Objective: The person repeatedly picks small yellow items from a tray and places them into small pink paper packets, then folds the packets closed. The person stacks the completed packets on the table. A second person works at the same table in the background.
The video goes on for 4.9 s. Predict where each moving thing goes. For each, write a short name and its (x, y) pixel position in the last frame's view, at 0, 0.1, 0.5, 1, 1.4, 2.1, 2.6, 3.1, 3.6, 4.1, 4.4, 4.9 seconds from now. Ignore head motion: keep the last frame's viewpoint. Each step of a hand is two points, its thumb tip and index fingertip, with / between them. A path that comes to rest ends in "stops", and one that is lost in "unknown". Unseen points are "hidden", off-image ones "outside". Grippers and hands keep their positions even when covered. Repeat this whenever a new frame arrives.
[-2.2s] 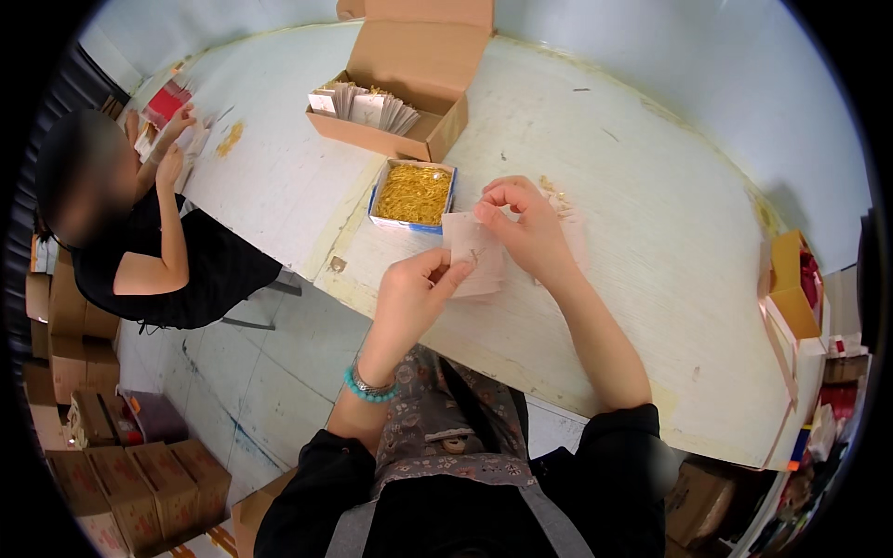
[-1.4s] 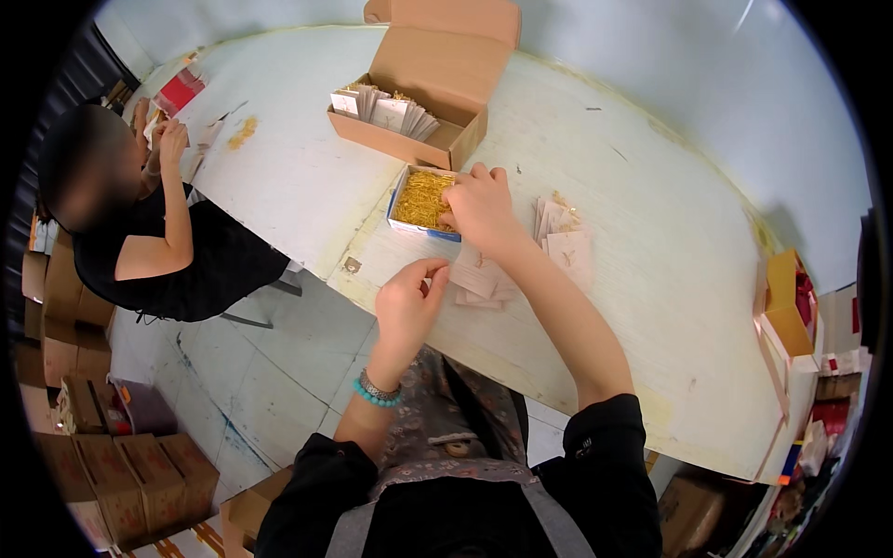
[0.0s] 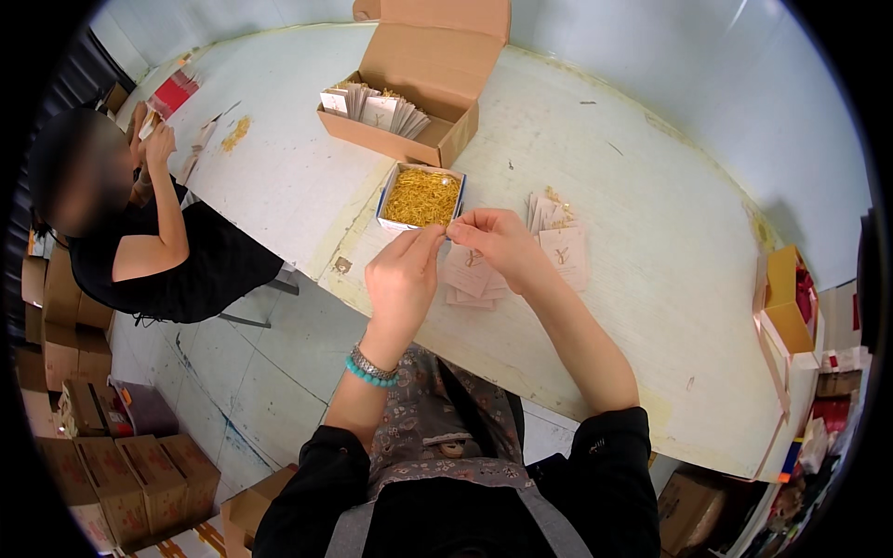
pale pink paper tag: (467, 269) (467, 269) (467, 269) (472, 260) (476, 259) (496, 269) (577, 271) stops
small gold safety pin: (446, 233) (446, 233) (445, 231) (484, 232) (480, 227) hidden hidden hidden hidden hidden hidden hidden
small gold safety pin: hidden hidden hidden hidden hidden hidden hidden hidden (443, 221) (458, 253) (451, 251) (444, 247)
left hand: (437, 240)/(437, 229) (436, 241)/(436, 229) (447, 238)/(446, 233) (457, 258)/(442, 261) (456, 255)/(443, 252) (479, 282)/(473, 277) (465, 291)/(463, 290) (454, 290)/(451, 289) (421, 241)/(414, 223) (444, 258)/(449, 248) (446, 255)/(446, 235) (433, 249)/(443, 240)
right hand: (448, 228)/(450, 238) (448, 227)/(450, 236) (449, 225)/(448, 230) (485, 232)/(491, 239) (483, 227)/(493, 232) (503, 216)/(505, 216) (478, 203)/(477, 195) (427, 199)/(430, 202) (446, 213)/(454, 227) (462, 249)/(464, 258) (460, 246)/(459, 259) (449, 246)/(442, 258)

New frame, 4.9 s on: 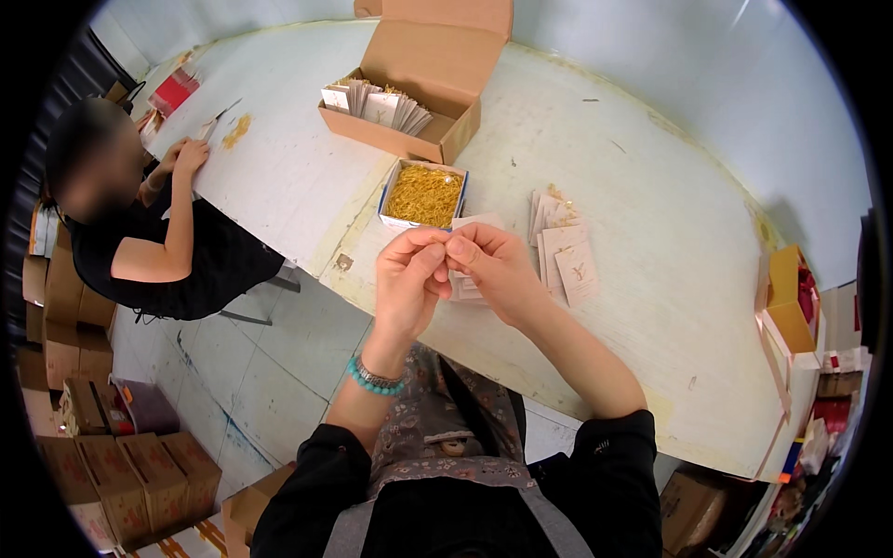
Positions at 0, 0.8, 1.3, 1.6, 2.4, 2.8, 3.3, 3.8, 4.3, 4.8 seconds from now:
pale pink paper tag: (473, 227) (473, 227) (476, 244) (468, 237) (487, 256) (523, 278) (561, 253) (576, 248) stops
small gold safety pin: (446, 244) (456, 243) (495, 221) (489, 218) (488, 214) hidden hidden hidden hidden hidden
small gold safety pin: hidden hidden hidden hidden hidden hidden hidden hidden (440, 229) (463, 253)
left hand: (435, 246)/(445, 237) (451, 240)/(453, 243) (463, 247)/(450, 254) (443, 243)/(433, 246) (469, 266)/(463, 253) (511, 293)/(501, 286) (459, 281)/(453, 273) (419, 263)/(414, 257) (434, 235)/(431, 215) (449, 261)/(452, 245)
right hand: (451, 243)/(444, 255) (465, 247)/(468, 246) (499, 225)/(507, 227) (494, 224)/(503, 226) (496, 221)/(503, 219) (528, 232)/(531, 230) (551, 223)/(553, 220) (439, 194)/(442, 195) (449, 226)/(452, 238) (470, 251)/(467, 254)

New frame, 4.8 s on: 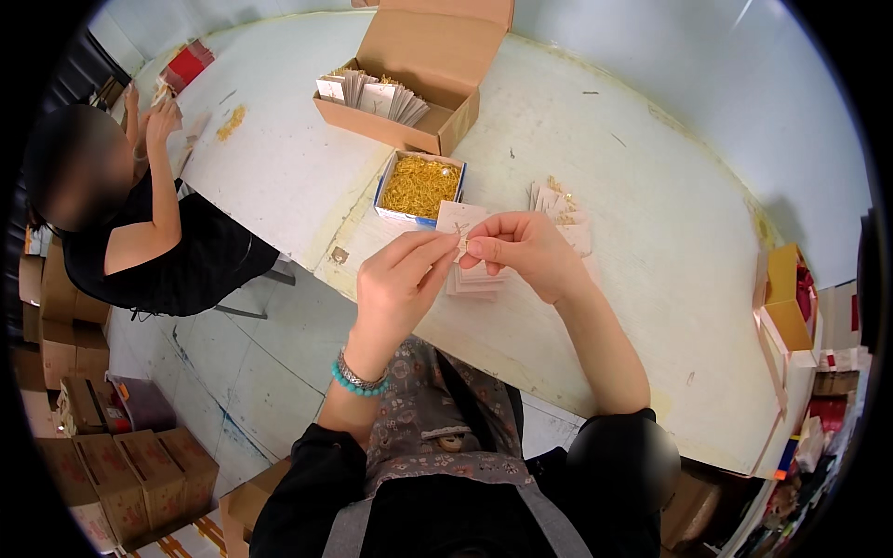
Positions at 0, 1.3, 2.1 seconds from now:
pale pink paper tag: (459, 227) (462, 232) (520, 265)
small gold safety pin: (462, 246) (481, 224) hidden
left hand: (448, 254)/(451, 237) (442, 238)/(429, 232) (501, 291)/(497, 270)
right hand: (470, 243)/(466, 246) (487, 225)/(493, 230) (531, 217)/(531, 216)

